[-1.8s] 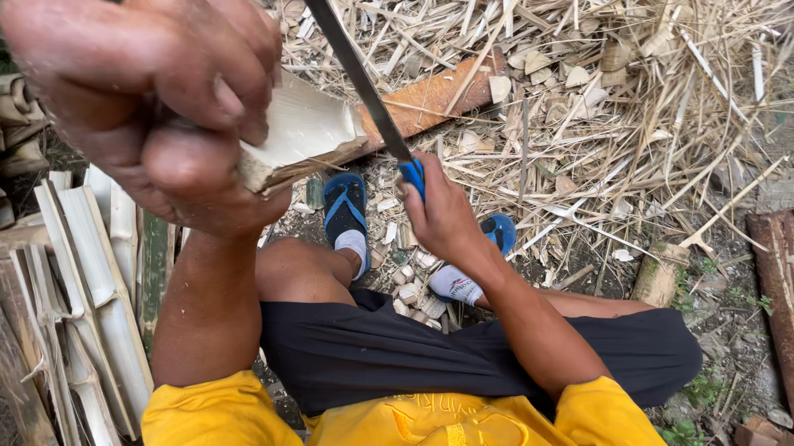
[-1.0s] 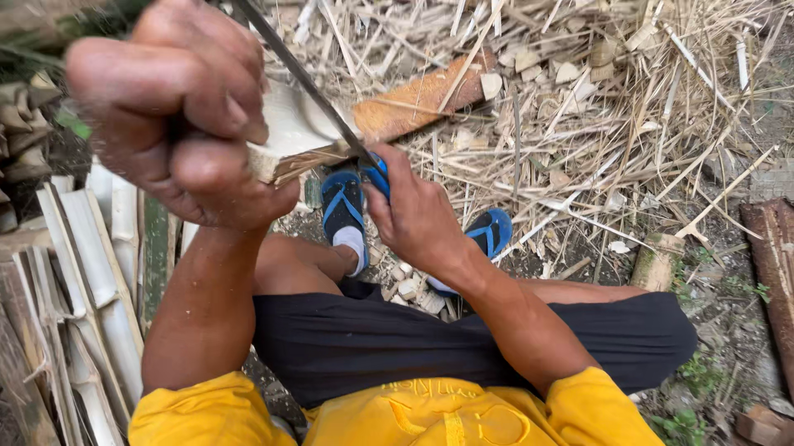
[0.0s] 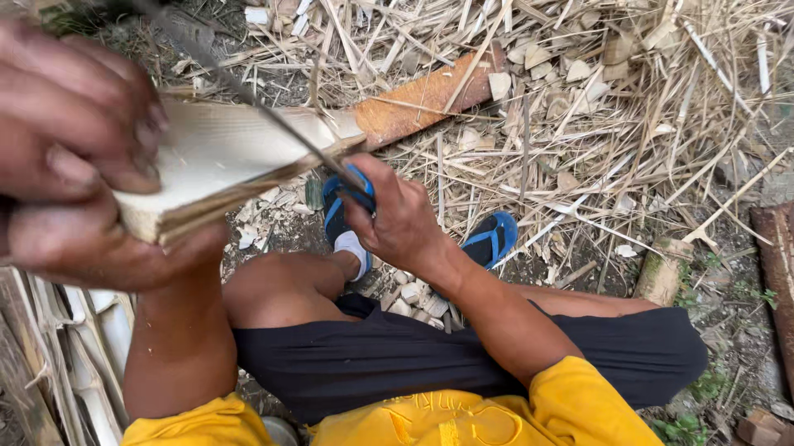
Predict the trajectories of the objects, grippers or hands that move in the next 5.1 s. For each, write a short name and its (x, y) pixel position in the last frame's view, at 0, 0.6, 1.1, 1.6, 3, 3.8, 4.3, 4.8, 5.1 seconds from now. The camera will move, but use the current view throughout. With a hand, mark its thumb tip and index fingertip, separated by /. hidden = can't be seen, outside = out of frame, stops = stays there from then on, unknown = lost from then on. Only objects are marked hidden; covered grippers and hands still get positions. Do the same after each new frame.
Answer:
machete with blue handle: (273, 118) (378, 121) (472, 119) (335, 135) (407, 163) (316, 112) (390, 133) (342, 145) (323, 118)
long split bamboo slat: (248, 149) (238, 134) (210, 76) hidden (214, 127) (177, 112) (183, 83) (260, 80) (252, 90)
left hand: (228, 193)/(124, 149) (200, 194)/(109, 140) (43, 78)/(7, 39) unknown
right hand: (357, 202)/(367, 172) (393, 179)/(397, 167) (449, 188)/(461, 176) (394, 222)/(387, 211) (405, 187)/(414, 192) (353, 189)/(364, 190) (407, 184)/(409, 189) (359, 197)/(361, 198) (369, 197)/(372, 200)

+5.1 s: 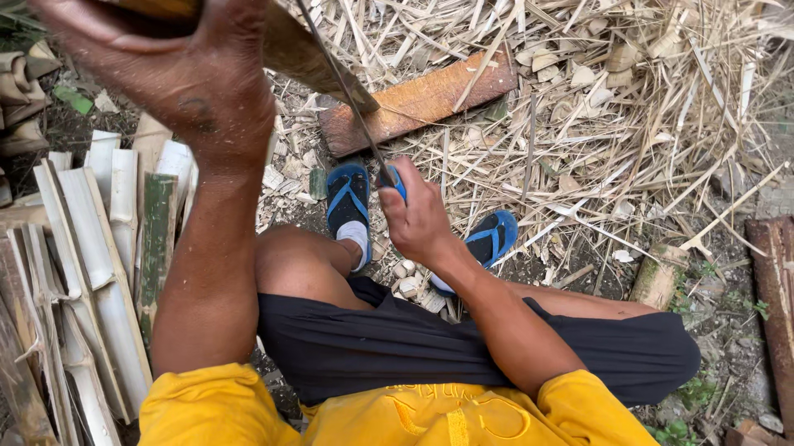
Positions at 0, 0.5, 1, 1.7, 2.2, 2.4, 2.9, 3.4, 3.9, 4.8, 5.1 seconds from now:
machete with blue handle: (352, 102) (384, 136) (393, 119) (405, 106) (391, 117) (357, 94) (403, 146) (385, 94) (354, 91) (431, 43) (353, 83)
long split bamboo slat: (304, 59) (306, 57) (317, 47) (306, 47) (294, 41) (270, 36) (177, 40) (200, 81) (211, 77) (212, 73) (206, 71)
left hand: (240, 7)/outside (247, 0)/outside outside outside (247, 14)/outside (217, 20)/outside (252, 55)/(203, 6) (302, 95)/(272, 62) (316, 92)/(290, 61) (320, 94)/(291, 62) (325, 94)/(297, 63)
right hand: (390, 180)/(390, 185) (396, 177)/(398, 181) (430, 222)/(424, 218) (429, 198)/(420, 203) (407, 170)/(409, 179) (388, 172)/(389, 178) (416, 210)/(426, 204) (407, 169)/(413, 153) (383, 144)/(392, 140) (402, 105)/(410, 97) (386, 147)/(394, 137)

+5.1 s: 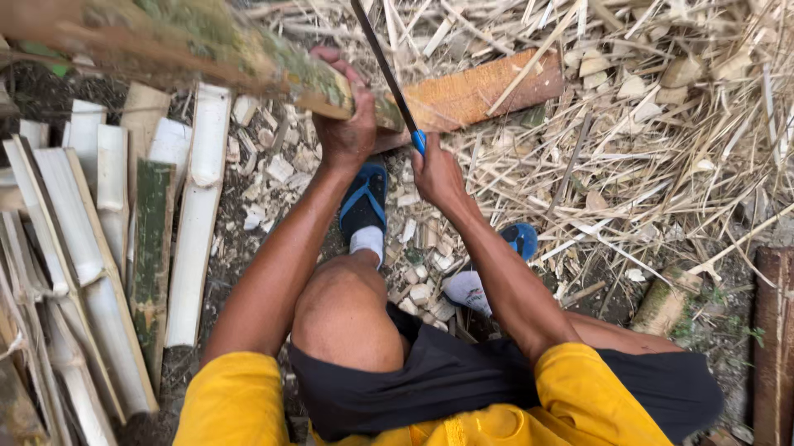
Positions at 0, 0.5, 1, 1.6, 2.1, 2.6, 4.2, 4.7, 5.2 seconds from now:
machete with blue handle: (386, 72) (392, 84) (506, 113) (438, 142) (350, 95) (228, 83) (428, 136) (361, 83) (416, 120)
long split bamboo slat: (223, 52) (225, 48) outside (331, 34) (317, 130) (274, 151) (338, 48) (300, 59) (352, 84)
left hand: (359, 89)/(333, 51) (347, 82)/(316, 38) outside outside (54, 97)/outside (45, 182)/(50, 91) outside (116, 26)/outside (220, 1)/outside
right hand: (415, 149)/(425, 138) (416, 158)/(426, 145) (479, 186)/(487, 181) (435, 212)/(447, 203) (376, 207)/(383, 179) (370, 205)/(380, 168) (445, 195)/(432, 191) (410, 201)/(415, 185) (459, 221)/(447, 219)

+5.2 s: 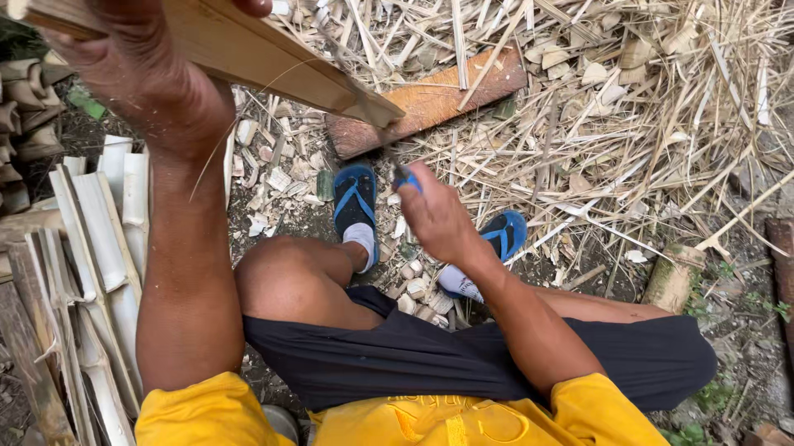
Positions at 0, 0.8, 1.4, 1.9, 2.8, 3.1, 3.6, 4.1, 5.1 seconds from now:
machete with blue handle: (366, 109) (376, 96) (377, 113) (271, 110) (396, 128) (361, 109) (381, 133) (398, 126) (416, 29)
long split bamboo slat: (267, 59) (257, 76) (239, 82) (230, 86) (226, 75) (239, 76) (249, 71) (249, 64) (251, 83)
left hand: (157, 6)/outside (143, 34)/outside (152, 62)/(55, 27) (183, 81)/(53, 82) (173, 34)/(24, 17) (221, 61)/outside (201, 31)/outside (137, 10)/(19, 6) (305, 90)/(280, 61)
right hand: (415, 192)/(412, 198) (411, 182)/(410, 192) (397, 172)/(398, 190) (361, 208)/(368, 200) (421, 179)/(414, 195) (398, 181)/(398, 202) (405, 174)/(406, 194) (406, 179)/(412, 187) (404, 97)/(410, 78)

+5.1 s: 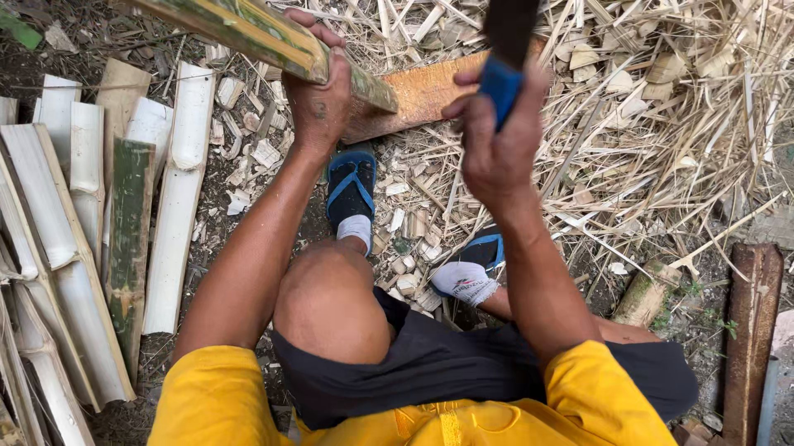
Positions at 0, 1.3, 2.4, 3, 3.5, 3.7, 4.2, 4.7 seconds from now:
machete with blue handle: (511, 27) (484, 33) (360, 134) (323, 143) (360, 148) (354, 141) (467, 108) (568, 84)
long split bamboo slat: (273, 40) (209, 105) (95, 82) hidden hidden hidden hidden hidden
green split bamboo slat: (128, 245) (128, 245) (128, 245) (128, 245) (160, 240) (187, 267) (329, 58) (553, 101)
left hand: (338, 59)/(315, 19) (351, 104)/(335, 77) (118, 87)/(41, 74) (196, 229)/(161, 223) (197, 227)/(147, 206) (223, 250)/(202, 209) outside outside
right hand: (476, 105)/(487, 82) (455, 105)/(463, 95) (396, 199)/(406, 190) (401, 211)/(401, 201) (391, 211)/(394, 199) (389, 214)/(393, 201) (469, 192)/(474, 195) (544, 219)/(555, 191)

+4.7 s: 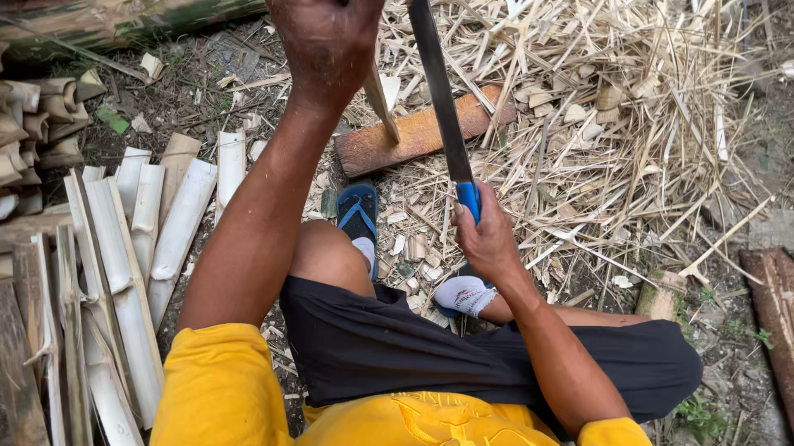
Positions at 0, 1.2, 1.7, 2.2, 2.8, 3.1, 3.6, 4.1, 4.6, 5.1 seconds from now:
machete with blue handle: (444, 105) (422, 101) (417, 110) (405, 121) (410, 177) (399, 109) (380, 81) (366, 87) (375, 103) (393, 128)
green split bamboo slat: (372, 84) hidden hidden (392, 59) (323, 45) (358, 64) (381, 49) (389, 51) (353, 64) (335, 69)
right hand: (457, 205)/(465, 185) (429, 143)/(436, 130) (429, 148)/(438, 138) (430, 170)/(438, 162) (424, 214)/(431, 203) (425, 197)/(433, 179) (412, 175)/(421, 145) (406, 171)/(413, 152) (411, 173)/(417, 158) (410, 184)/(420, 171)

